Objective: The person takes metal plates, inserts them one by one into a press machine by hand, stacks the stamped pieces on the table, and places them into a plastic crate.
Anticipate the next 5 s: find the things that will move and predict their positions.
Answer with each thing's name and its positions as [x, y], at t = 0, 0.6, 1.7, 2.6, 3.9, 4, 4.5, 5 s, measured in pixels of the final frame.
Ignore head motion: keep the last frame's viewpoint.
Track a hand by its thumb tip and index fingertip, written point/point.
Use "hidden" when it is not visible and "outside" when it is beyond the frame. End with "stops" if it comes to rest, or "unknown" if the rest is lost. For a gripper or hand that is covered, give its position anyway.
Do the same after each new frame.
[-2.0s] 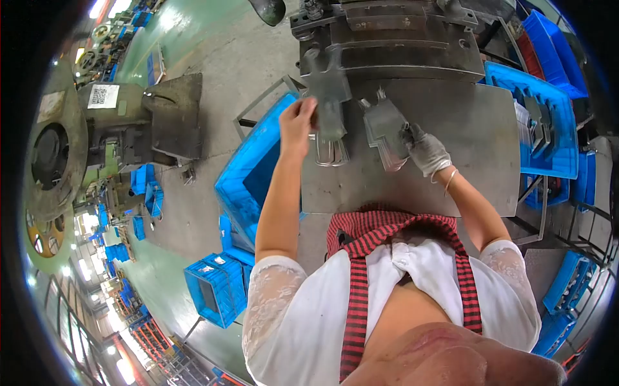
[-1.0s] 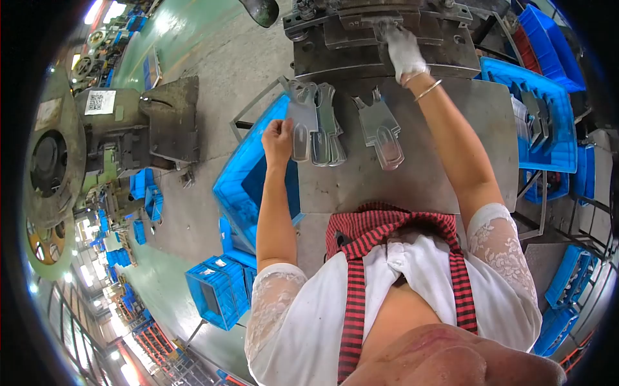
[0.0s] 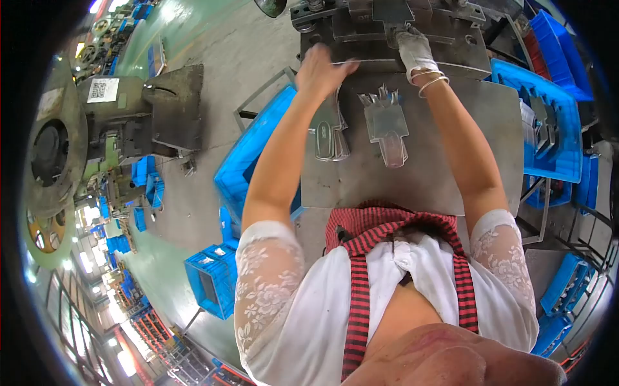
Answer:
forked metal plate: [392, 14] [394, 107] [385, 124] [385, 124] hidden hidden hidden hidden
forked metal plate: [326, 121] [341, 59] [403, 29] [395, 23] [385, 122] [385, 122] hidden hidden
forked metal plate: hidden hidden hidden [315, 92] [395, 21] [399, 35] [386, 122] [386, 122]
forked metal plate: hidden hidden hidden hidden [319, 72] [340, 55] [395, 14] [394, 15]
left hand: [355, 64]/[325, 54] [326, 65]/[328, 74] [387, 28]/[385, 34] [296, 102]/[300, 105] [299, 79]/[303, 86] [323, 60]/[326, 68] [381, 11]/[379, 17] [307, 113]/[298, 122]
right hand: [397, 36]/[392, 32] [408, 126]/[402, 116] [403, 52]/[401, 44] [396, 41]/[391, 33] [407, 38]/[399, 31] [413, 67]/[408, 59] [401, 30]/[395, 29] [406, 41]/[398, 28]

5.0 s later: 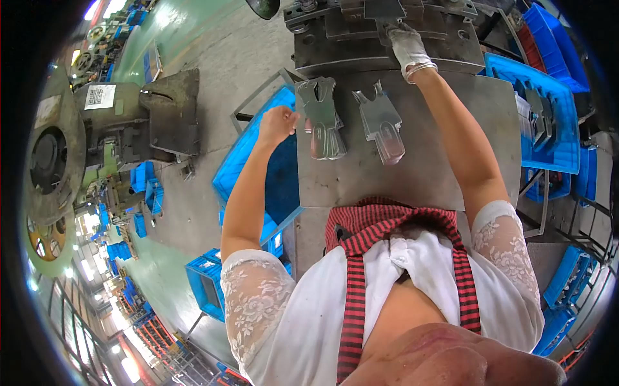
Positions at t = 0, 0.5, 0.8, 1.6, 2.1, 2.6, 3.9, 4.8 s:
forked metal plate: [385, 13] [384, 117] [380, 119] [380, 119] hidden hidden hidden hidden
forked metal plate: [318, 113] [300, 95] [394, 18] [387, 19] [382, 121] [382, 121] hidden hidden
forked metal plate: hidden hidden hidden [298, 88] [387, 12] [385, 14] [379, 76] [379, 120]
forked metal plate: hidden hidden hidden hidden hidden [319, 114] [317, 89] [392, 26]
left hand: [303, 113]/[294, 122] [289, 93]/[290, 102] [379, 18]/[377, 25] [285, 90]/[289, 94] [377, 13]/[377, 24] [320, 122]/[298, 121] [305, 97]/[310, 103] [353, 67]/[328, 56]
right hand: [398, 37]/[390, 25] [406, 129]/[402, 122] [398, 36]/[393, 32] [386, 27]/[384, 20] [415, 100]/[419, 83] [392, 31]/[387, 25] [396, 88]/[390, 86] [395, 47]/[388, 43]

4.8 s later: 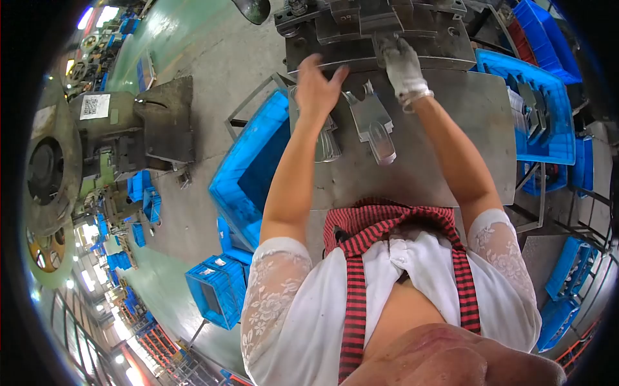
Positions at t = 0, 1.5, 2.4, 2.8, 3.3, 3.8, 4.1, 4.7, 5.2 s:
forked metal plate: [381, 26] [371, 116] hidden hidden hidden hidden hidden hidden hidden
forked metal plate: [323, 130] [374, 12] [380, 114] [371, 115] [371, 115] hidden hidden hidden hidden
forked metal plate: hidden hidden [362, 36] [372, 12] [372, 15] [368, 115] stops
forked metal plate: hidden hidden hidden hidden [291, 109] [374, 23] [322, 47] [329, 42] [314, 39]
left hand: [343, 69]/[319, 59] [358, 9]/[357, 15] [356, 41]/[355, 47] [361, 14]/[357, 23] [291, 107]/[290, 116] [366, 23]/[368, 31] [312, 50]/[315, 57] [319, 46]/[322, 54] [303, 47]/[308, 56]
right hand: [385, 47]/[378, 43] [388, 33]/[382, 30] [394, 117]/[394, 115] [378, 32]/[373, 29] [381, 31]/[377, 28] [385, 99]/[390, 91] [384, 92]/[384, 86] [371, 86]/[369, 83] [344, 95]/[341, 75]

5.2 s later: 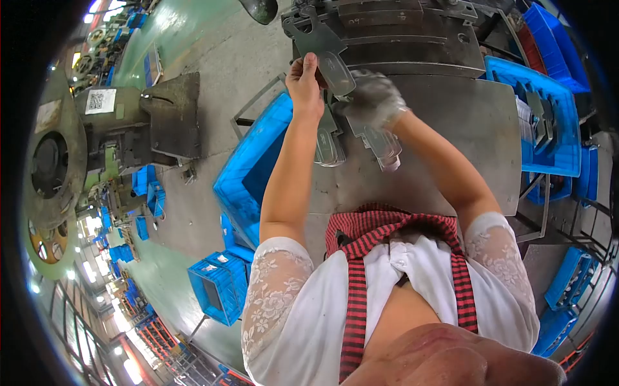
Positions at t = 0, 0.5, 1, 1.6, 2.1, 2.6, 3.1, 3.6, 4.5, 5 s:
forked metal plate: [321, 48] [378, 46] [383, 18] [386, 32] [382, 132] [382, 132] [382, 132] hidden hidden hidden
forked metal plate: hidden hidden [322, 124] [304, 82] [384, 17] [383, 19] [395, 54] [372, 121] [397, 37] [383, 17]
left hand: [310, 53]/[315, 62] [368, 46]/[368, 54] [337, 62]/[312, 63] [301, 89]/[299, 84] [381, 20]/[377, 24] [368, 102]/[356, 101] [356, 94]/[348, 85] [366, 115]/[347, 105] [334, 118]/[299, 100] [318, 133]/[305, 137]
right hand: [351, 102]/[348, 81] [402, 67]/[395, 68] [388, 41]/[383, 36] [400, 53]/[394, 46] [398, 41]/[391, 42] [390, 40]/[385, 35] [409, 81]/[404, 71] [388, 146]/[393, 130] [398, 62]/[394, 54] [387, 33]/[383, 29]

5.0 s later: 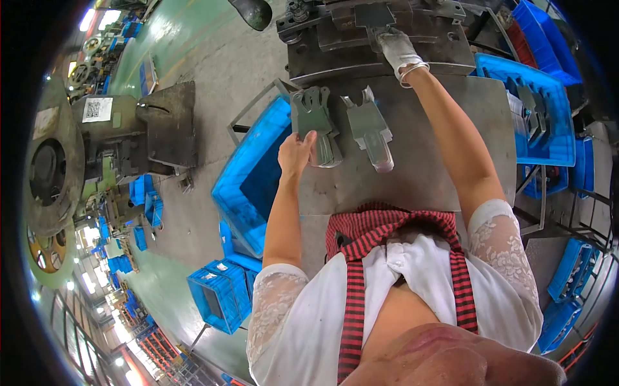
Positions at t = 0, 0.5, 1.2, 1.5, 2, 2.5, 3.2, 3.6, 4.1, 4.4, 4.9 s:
forked metal plate: [374, 19] [376, 25] [369, 126] [369, 126] [369, 126] hidden hidden hidden hidden hidden hidden
forked metal plate: [313, 121] [329, 81] [375, 18] [374, 19] [376, 93] [368, 124] [368, 124] hidden hidden hidden hidden
forked metal plate: hidden hidden hidden [315, 121] [307, 102] [377, 21] [376, 24] [366, 125] stops
forked metal plate: hidden hidden hidden hidden hidden hidden [304, 116] [375, 45] [377, 34] [375, 20] [376, 19]
left hand: [314, 135]/[302, 139] [318, 91]/[324, 96] [363, 16]/[364, 32] [315, 123]/[296, 128] [288, 109]/[292, 118] [337, 79]/[309, 66] [297, 112]/[292, 123] [363, 44]/[365, 54] [370, 37]/[368, 43] [356, 27]/[348, 36] [305, 130]/[294, 139]
right hand: [379, 34]/[374, 31] [384, 37]/[378, 36] [385, 41]/[377, 37] [380, 38]/[374, 33] [394, 112]/[386, 105] [382, 42]/[376, 34] [381, 35]/[377, 30] [395, 133]/[400, 128] [383, 44]/[379, 40] [376, 36]/[371, 30] [377, 36]/[376, 30]

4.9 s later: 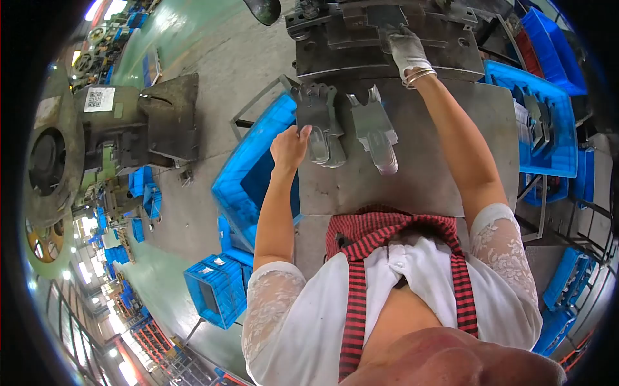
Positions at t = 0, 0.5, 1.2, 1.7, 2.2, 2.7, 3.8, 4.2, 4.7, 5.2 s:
forked metal plate: [387, 20] [376, 88] [373, 127] [373, 127] [373, 127] [373, 127] hidden hidden hidden hidden
forked metal plate: [317, 120] [314, 120] [366, 66] [387, 24] [388, 21] [386, 25] [373, 125] [373, 125] hidden hidden
forked metal plate: hidden hidden hidden [304, 121] [316, 100] [349, 80] [387, 21] [381, 66] [380, 136] [380, 136]
forked metal plate: hidden hidden hidden hidden hidden hidden [318, 121] [315, 114] [363, 69] [386, 21]
forked metal plate: hidden hidden hidden hidden hidden hidden hidden hidden [351, 76] [310, 98]
left hand: [310, 128]/[299, 138] [309, 127]/[307, 135] [327, 97]/[315, 98] [296, 124]/[291, 132] [297, 107]/[302, 111] [324, 84]/[328, 88] [316, 136]/[301, 138] [300, 120]/[304, 130] [362, 94]/[358, 92] [309, 110]/[309, 106]
right hand: [389, 37]/[387, 32] [389, 108]/[382, 98] [374, 98]/[368, 83] [381, 31]/[378, 26] [387, 34]/[378, 26] [389, 37]/[386, 33] [391, 37]/[387, 35] [396, 87]/[390, 77] [379, 98]/[373, 91] [388, 41]/[378, 35]

